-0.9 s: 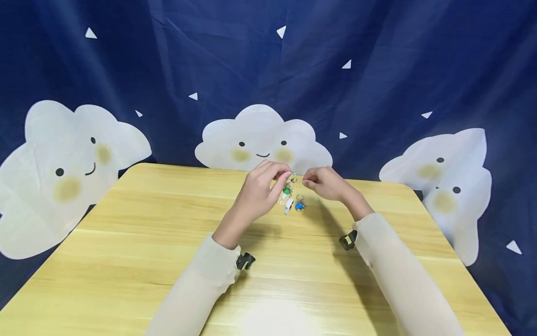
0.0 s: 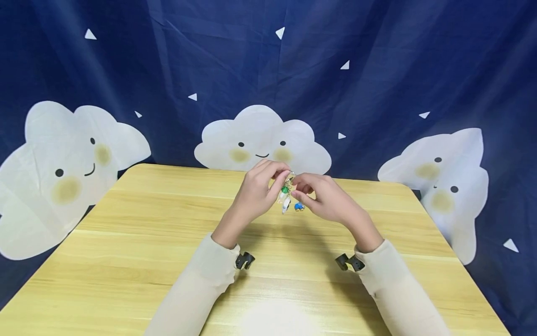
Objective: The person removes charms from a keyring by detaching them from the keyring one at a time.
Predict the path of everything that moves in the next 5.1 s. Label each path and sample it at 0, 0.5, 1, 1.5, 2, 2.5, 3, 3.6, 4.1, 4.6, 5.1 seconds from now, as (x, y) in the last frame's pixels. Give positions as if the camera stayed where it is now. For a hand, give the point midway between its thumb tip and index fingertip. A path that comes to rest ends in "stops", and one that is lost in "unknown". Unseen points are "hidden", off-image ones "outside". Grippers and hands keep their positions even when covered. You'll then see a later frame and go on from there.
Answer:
white astronaut charm: (286, 204) (288, 206) (291, 207) (293, 208) (296, 201) (300, 200) (306, 202) (307, 205) stops
keyring with green charm: (286, 187) (287, 187) (289, 188) (289, 187) (289, 187) (291, 187) (296, 191) (298, 196) stops
left hand: (287, 173) (289, 174) (290, 175) (288, 173) (289, 172) (290, 172) (294, 174) (294, 182) stops
right hand: (290, 193) (289, 191) (289, 191) (290, 190) (296, 186) (301, 182) (308, 182) (310, 184) stops

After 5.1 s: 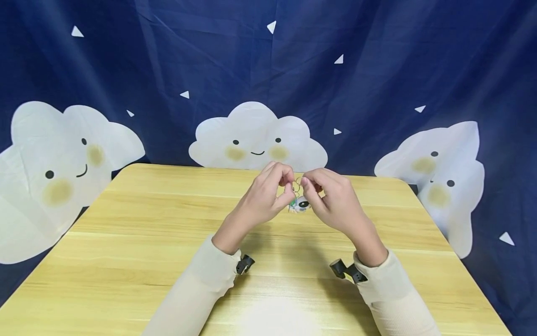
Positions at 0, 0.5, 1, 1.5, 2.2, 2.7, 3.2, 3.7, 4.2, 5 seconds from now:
white astronaut charm: (302, 203) (311, 204) (316, 206) (314, 204) (315, 202) (315, 203) (311, 202) (310, 203) (306, 205) (303, 205)
left hand: (288, 183) (294, 181) (300, 181) (295, 177) (300, 184) (296, 179) (293, 174) stops
right hand: (304, 184) (311, 184) (315, 188) (312, 185) (310, 182) (312, 185) (312, 183) (311, 182) (308, 186) (306, 187)

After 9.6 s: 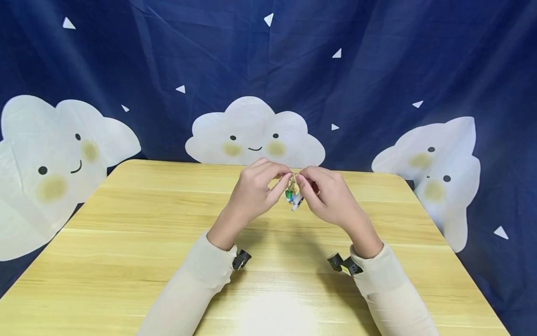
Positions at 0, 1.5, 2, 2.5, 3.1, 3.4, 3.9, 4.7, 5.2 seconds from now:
white astronaut charm: (297, 202) (295, 202) (295, 202) (296, 203) (296, 203) (293, 204) (279, 214) (274, 204) (275, 202)
keyring with green charm: (289, 190) (286, 189) (285, 189) (284, 189) (277, 185) (274, 183) (271, 180) stops
left hand: (288, 174) (285, 173) (285, 173) (282, 174) (274, 169) (273, 168) (269, 165) stops

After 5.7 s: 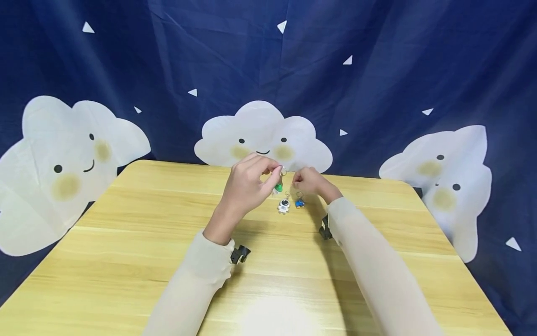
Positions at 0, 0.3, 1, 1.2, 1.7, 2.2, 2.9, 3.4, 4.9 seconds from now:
keyring with green charm: (279, 184) (281, 185) (281, 184) (281, 185) (287, 187) (294, 186) (290, 188) (294, 189) (291, 199)
left hand: (276, 169) (278, 169) (279, 169) (279, 169) (284, 174) (290, 179) (287, 175) (289, 177) (292, 179)
right hand: (292, 186) (294, 180) (291, 185) (291, 181) (292, 180) (300, 176) (296, 178) (299, 179) (295, 190)

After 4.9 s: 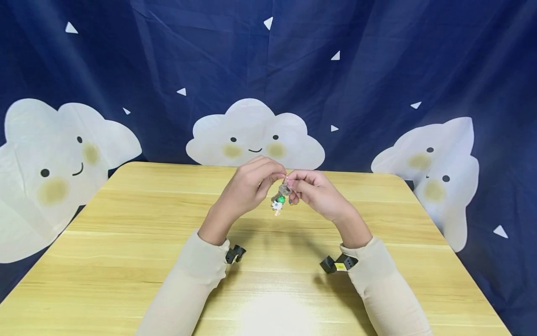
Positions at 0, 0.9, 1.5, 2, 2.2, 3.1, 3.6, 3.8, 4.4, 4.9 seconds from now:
keyring with green charm: (282, 195) (278, 184) (284, 185) (281, 183) (282, 186) (280, 182) (286, 183) stops

